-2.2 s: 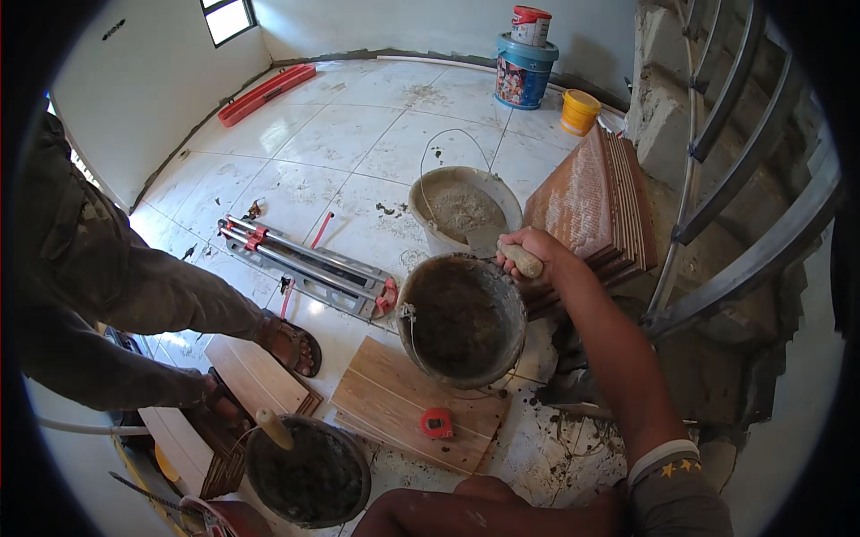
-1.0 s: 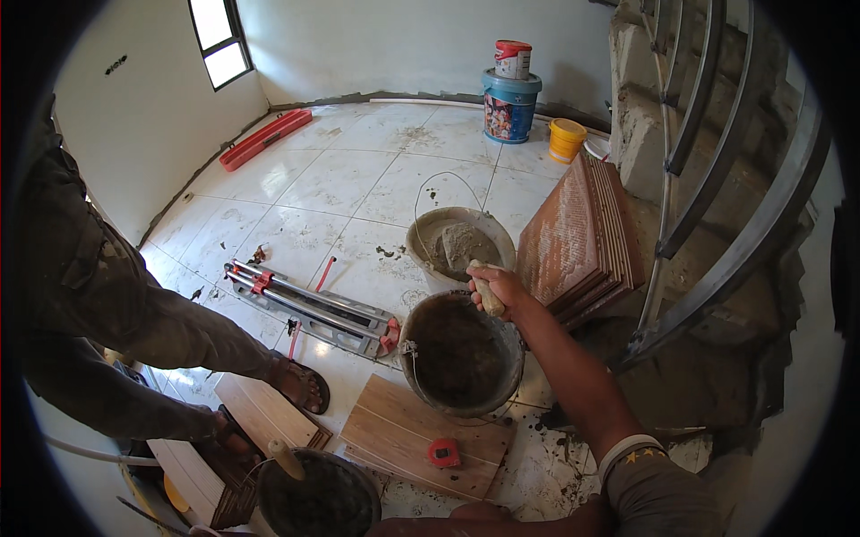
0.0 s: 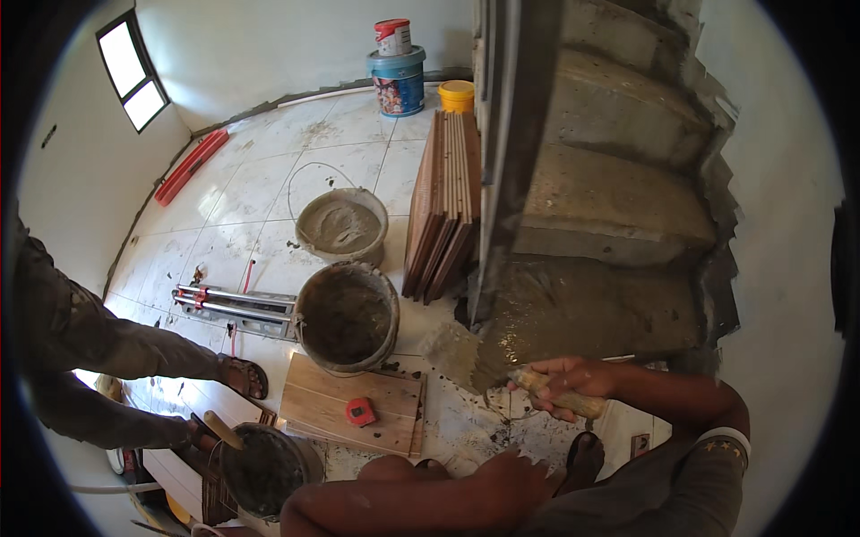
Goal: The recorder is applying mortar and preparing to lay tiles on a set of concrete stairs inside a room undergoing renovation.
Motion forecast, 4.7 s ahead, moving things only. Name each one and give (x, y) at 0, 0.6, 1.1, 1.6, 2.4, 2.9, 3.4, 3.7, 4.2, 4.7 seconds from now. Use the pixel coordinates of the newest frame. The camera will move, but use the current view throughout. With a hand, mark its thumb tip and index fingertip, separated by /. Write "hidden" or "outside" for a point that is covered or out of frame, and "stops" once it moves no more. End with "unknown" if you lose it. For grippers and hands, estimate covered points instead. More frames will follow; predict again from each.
wooden-handled mortar trowel: (500, 376) (560, 305) (560, 324) (554, 301) (571, 303) (568, 317) (607, 320) (622, 318) (635, 347) (587, 347)
left hand: (533, 500)/(549, 473) (502, 497)/(486, 449) (493, 512)/(473, 472) (504, 515)/(482, 474) (509, 516)/(500, 471) (525, 516)/(525, 467) (520, 509)/(521, 460) (521, 507)/(523, 459) (512, 503)/(518, 456) (513, 506)/(519, 456)
right hand: (545, 393)/(513, 385) (579, 326)/(565, 320) (586, 344)/(564, 338) (569, 321)/(560, 320) (588, 323)/(570, 317) (592, 336)/(579, 335) (628, 337)/(613, 330) (636, 343)/(620, 333) (649, 371)/(637, 359) (606, 375)/(589, 361)

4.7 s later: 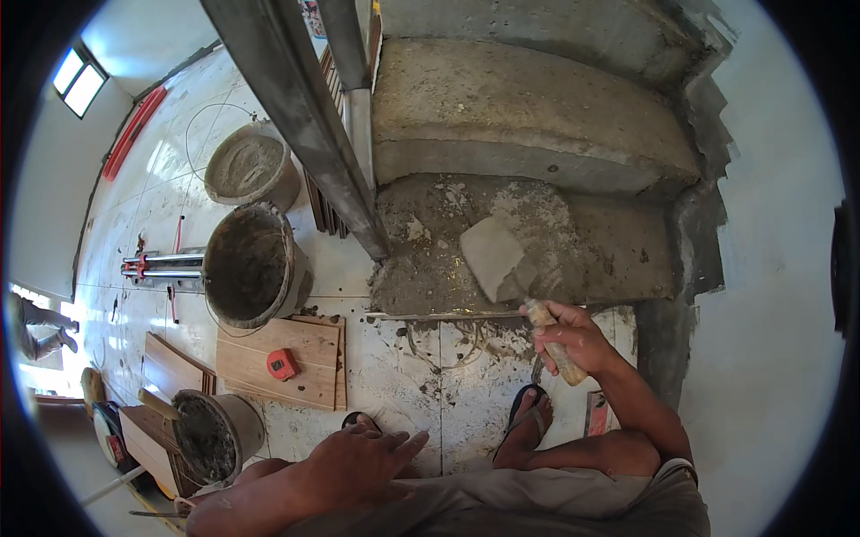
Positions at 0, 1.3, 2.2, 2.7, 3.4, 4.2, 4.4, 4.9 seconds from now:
wooden-handled mortar trowel: (519, 294) (492, 244) (539, 247) (496, 244) (444, 234) (587, 289) (631, 273) (611, 252)
left hand: (411, 493)/(421, 434) (412, 498)/(431, 439) (422, 489)/(441, 430) (421, 489)/(441, 428) (422, 491)/(444, 431) (439, 463)/(462, 407) (464, 443)/(483, 402) (474, 471)/(500, 437)
right hand: (542, 334)/(523, 312) (492, 272)/(482, 265) (530, 273)/(530, 273) (490, 274)/(493, 275) (440, 256)/(440, 258) (590, 325)/(582, 304) (608, 329)/(609, 299) (583, 316)/(590, 287)

